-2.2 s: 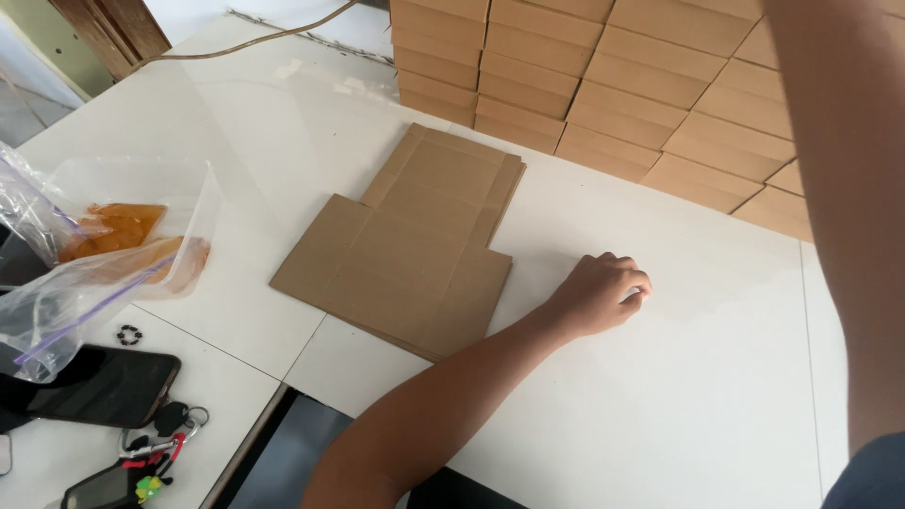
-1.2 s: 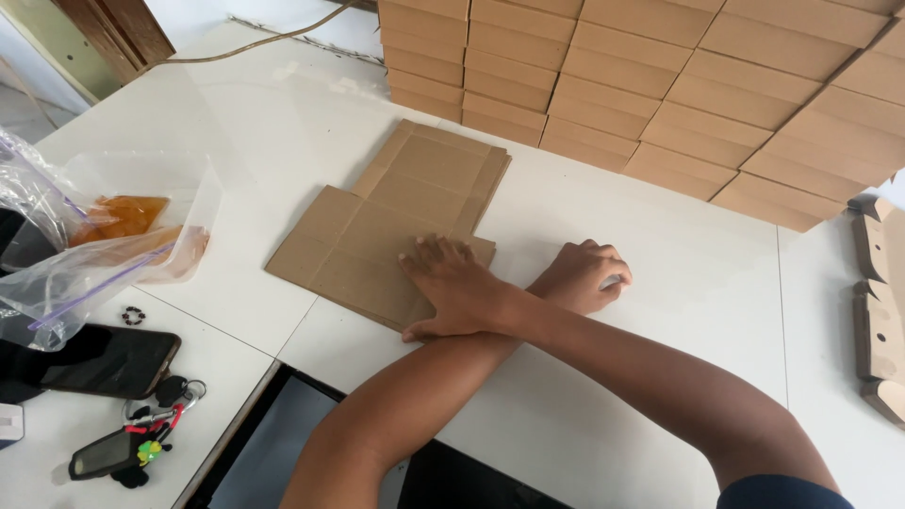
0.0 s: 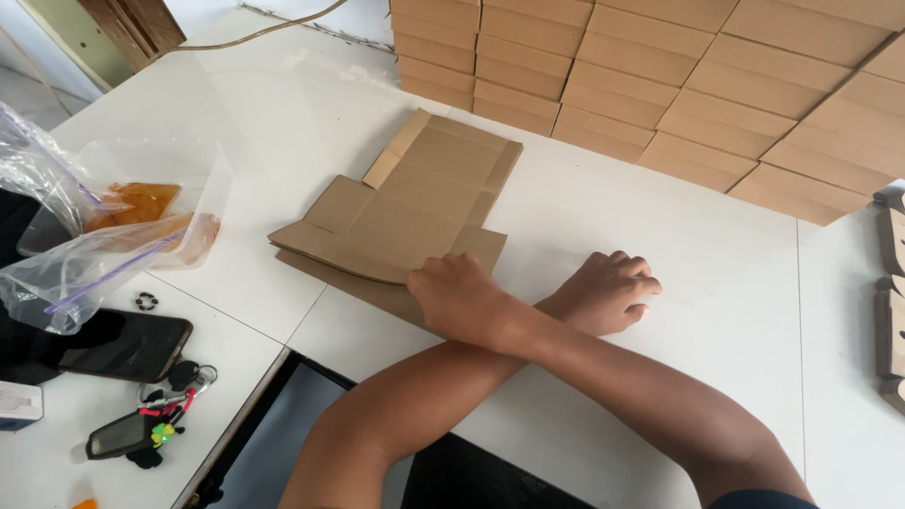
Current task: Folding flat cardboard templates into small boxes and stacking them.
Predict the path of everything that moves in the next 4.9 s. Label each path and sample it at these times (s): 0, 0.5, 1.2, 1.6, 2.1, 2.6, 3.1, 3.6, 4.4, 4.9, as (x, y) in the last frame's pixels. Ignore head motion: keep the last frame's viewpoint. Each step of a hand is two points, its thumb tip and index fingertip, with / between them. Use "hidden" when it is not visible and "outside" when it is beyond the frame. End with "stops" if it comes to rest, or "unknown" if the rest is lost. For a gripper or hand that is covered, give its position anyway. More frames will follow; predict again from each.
flat brown cardboard box template: (407, 215) (408, 219) (439, 169) (573, 197) (672, 308) (690, 340) (664, 318) (669, 317) stops
left hand: (639, 306)/(652, 296) (640, 308)/(651, 297) (635, 303)/(640, 297) (673, 331)/(684, 329) (744, 478)/(761, 474) (706, 390)/(719, 340) (664, 318)/(657, 270) (665, 457)/(694, 363) (623, 432)/(682, 396) (640, 430)/(691, 403)
right hand: (432, 292)/(442, 309) (421, 306)/(429, 312) (532, 202)/(492, 183) (724, 190)/(696, 183) (798, 439)/(773, 435) (718, 502)/(712, 388) (694, 341)/(696, 290) (676, 360)/(685, 304) (716, 330)/(712, 307) (717, 328)/(708, 317)

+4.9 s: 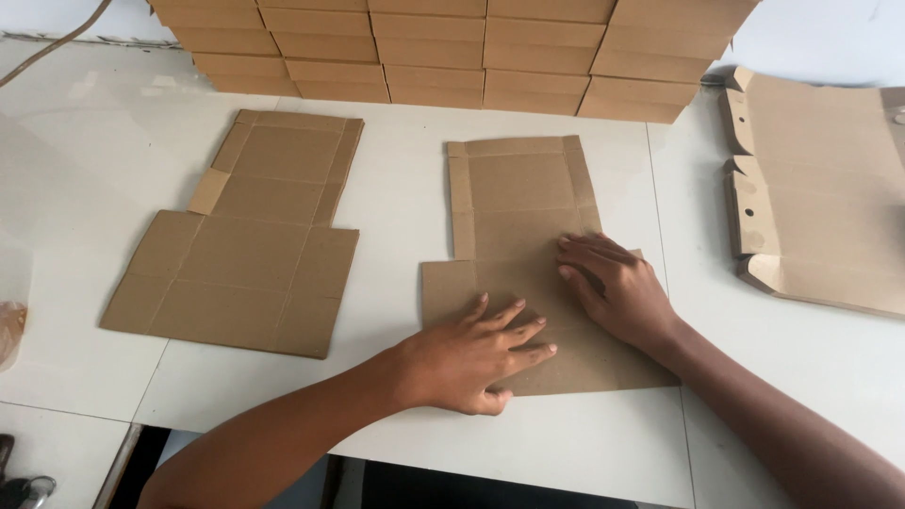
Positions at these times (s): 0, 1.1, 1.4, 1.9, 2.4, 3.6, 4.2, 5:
flat brown cardboard box template: (532, 263) (529, 262) (529, 264) (525, 258) (526, 243) (527, 240) stops
left hand: (503, 394)/(551, 348) (501, 317)/(523, 301) (461, 267)/(486, 252) (491, 288)/(496, 271) (482, 301)/(490, 281) (501, 321)/(523, 267) (519, 322)/(530, 275) (520, 323)/(524, 258)
right hand: (563, 265)/(555, 255) (560, 410)/(529, 292) (572, 402)/(517, 316) (565, 357)/(544, 344) (573, 302)/(551, 283) (556, 319)/(537, 291) (550, 322)/(535, 289) (535, 325)/(537, 233)

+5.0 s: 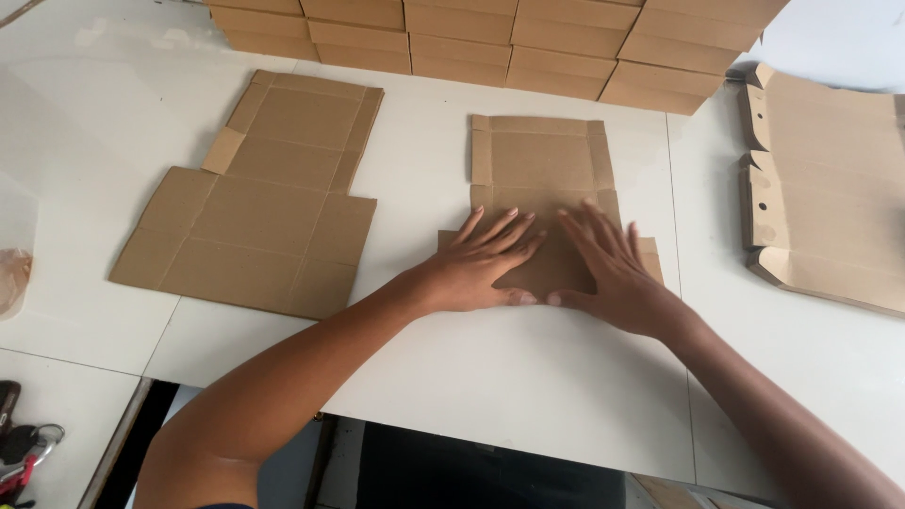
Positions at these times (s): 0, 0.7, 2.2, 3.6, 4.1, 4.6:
left hand: (537, 301)/(542, 238) (561, 302)/(570, 259) (550, 266)/(549, 227) (518, 305)/(543, 250) (520, 299)/(526, 255) (519, 287)/(526, 248)
right hand: (549, 305)/(557, 214) (564, 308)/(585, 207) (564, 281)/(565, 222) (572, 272)/(575, 221) (576, 271)/(575, 220) (569, 321)/(563, 246)

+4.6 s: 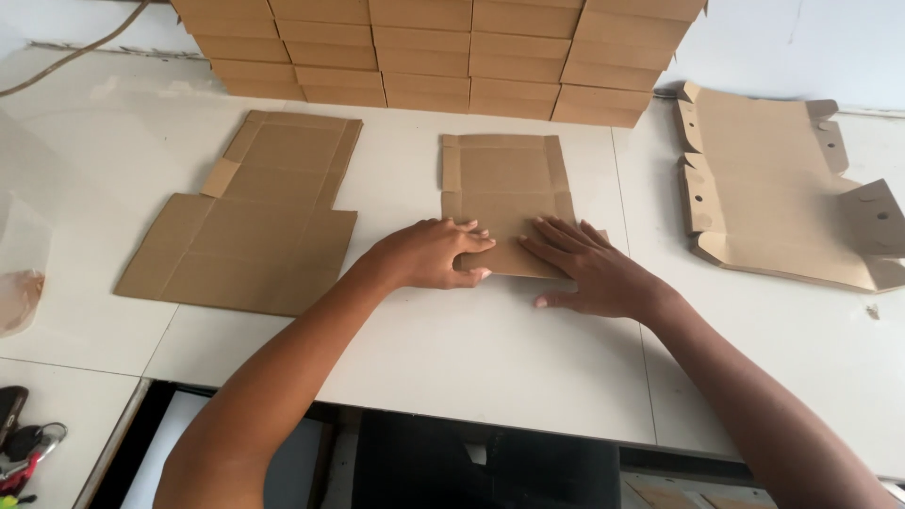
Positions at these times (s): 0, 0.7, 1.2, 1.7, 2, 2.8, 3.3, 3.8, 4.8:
left hand: (480, 274)/(487, 244) (448, 272)/(483, 246) (446, 245)/(471, 239) (456, 267)/(468, 246) (475, 267)/(483, 252) (489, 269)/(484, 270) (492, 270)/(484, 273) (484, 264)/(475, 264) (466, 257)/(458, 256)
right hand: (529, 305)/(521, 241) (533, 286)/(519, 242) (570, 262)/(543, 244) (574, 268)/(547, 241) (551, 274)/(543, 242) (537, 275)/(528, 259) (539, 273)/(526, 263) (541, 272)/(533, 259) (564, 262)/(547, 252)

